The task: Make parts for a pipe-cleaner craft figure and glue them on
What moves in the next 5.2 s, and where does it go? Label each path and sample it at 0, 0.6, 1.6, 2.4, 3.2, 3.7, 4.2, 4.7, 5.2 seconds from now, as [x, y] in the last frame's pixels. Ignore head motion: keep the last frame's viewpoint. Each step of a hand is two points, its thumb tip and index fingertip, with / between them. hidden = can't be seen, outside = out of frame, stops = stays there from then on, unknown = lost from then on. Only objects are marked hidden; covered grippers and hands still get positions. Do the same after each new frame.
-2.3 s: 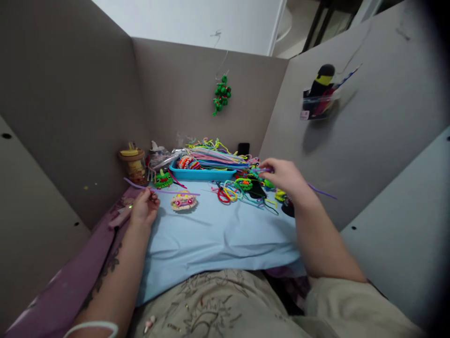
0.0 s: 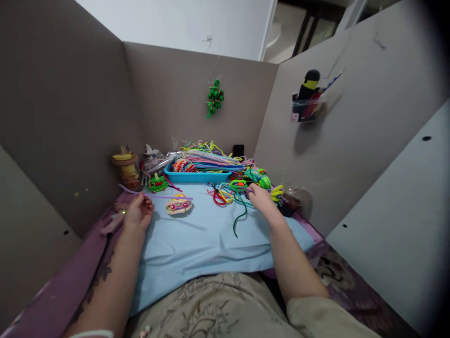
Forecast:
light purple pipe cleaner: [154, 196] [157, 198] [160, 185] [160, 189] [164, 195] [180, 196] [182, 196] [183, 195] [180, 197]
purple pipe cleaner: [247, 191] [213, 187] [208, 187] [203, 196] [220, 182] [225, 155] [212, 191] [207, 192] [204, 191]
left hand: [145, 193]/[143, 195] [145, 194]/[144, 197] [163, 182]/[162, 181] [163, 189]/[162, 190] [163, 192]/[162, 193] [161, 192]/[159, 193] [169, 194]/[168, 196] [176, 197]/[177, 197] [175, 200]/[179, 191]
right hand: [249, 192]/[247, 194] [213, 183]/[212, 187] [199, 167]/[197, 173] [183, 178]/[180, 181] [198, 168]/[202, 171] [220, 144]/[219, 146] [211, 181]/[209, 173] [194, 197]/[190, 198] [194, 195]/[192, 197]

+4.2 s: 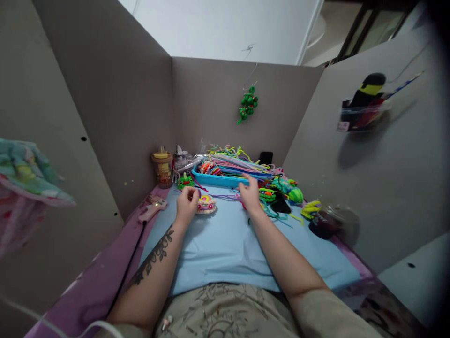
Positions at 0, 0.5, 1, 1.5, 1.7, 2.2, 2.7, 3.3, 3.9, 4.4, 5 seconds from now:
light purple pipe cleaner: [210, 195] [210, 194] [207, 196] [206, 195] [206, 195] [206, 194] [207, 194] [204, 195] [203, 195] [199, 195] [199, 196]
left hand: [198, 192]/[197, 193] [204, 196]/[205, 196] [203, 199]/[208, 190] [212, 202]/[216, 199] [211, 200]/[213, 199] [211, 201]/[213, 200] [209, 199]/[211, 198] [210, 201]/[212, 204] stops
right hand: [238, 185]/[236, 176] [221, 198]/[216, 198] [222, 196]/[218, 198] [219, 198]/[215, 199] [218, 199]/[216, 194] [218, 198]/[216, 200] [218, 199]/[215, 196] [218, 201]/[213, 202] [218, 201]/[216, 203] [215, 201]/[217, 203] [217, 200]/[214, 199]

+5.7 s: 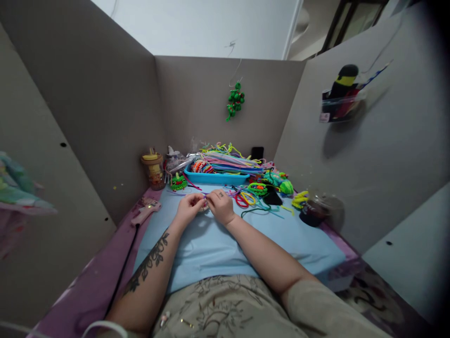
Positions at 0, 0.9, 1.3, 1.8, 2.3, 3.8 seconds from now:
right hand: [207, 198]/[206, 198] [206, 205]/[209, 203] [208, 208]/[211, 206] [207, 203]/[209, 202] [208, 200]/[206, 198] [208, 201]/[209, 201]

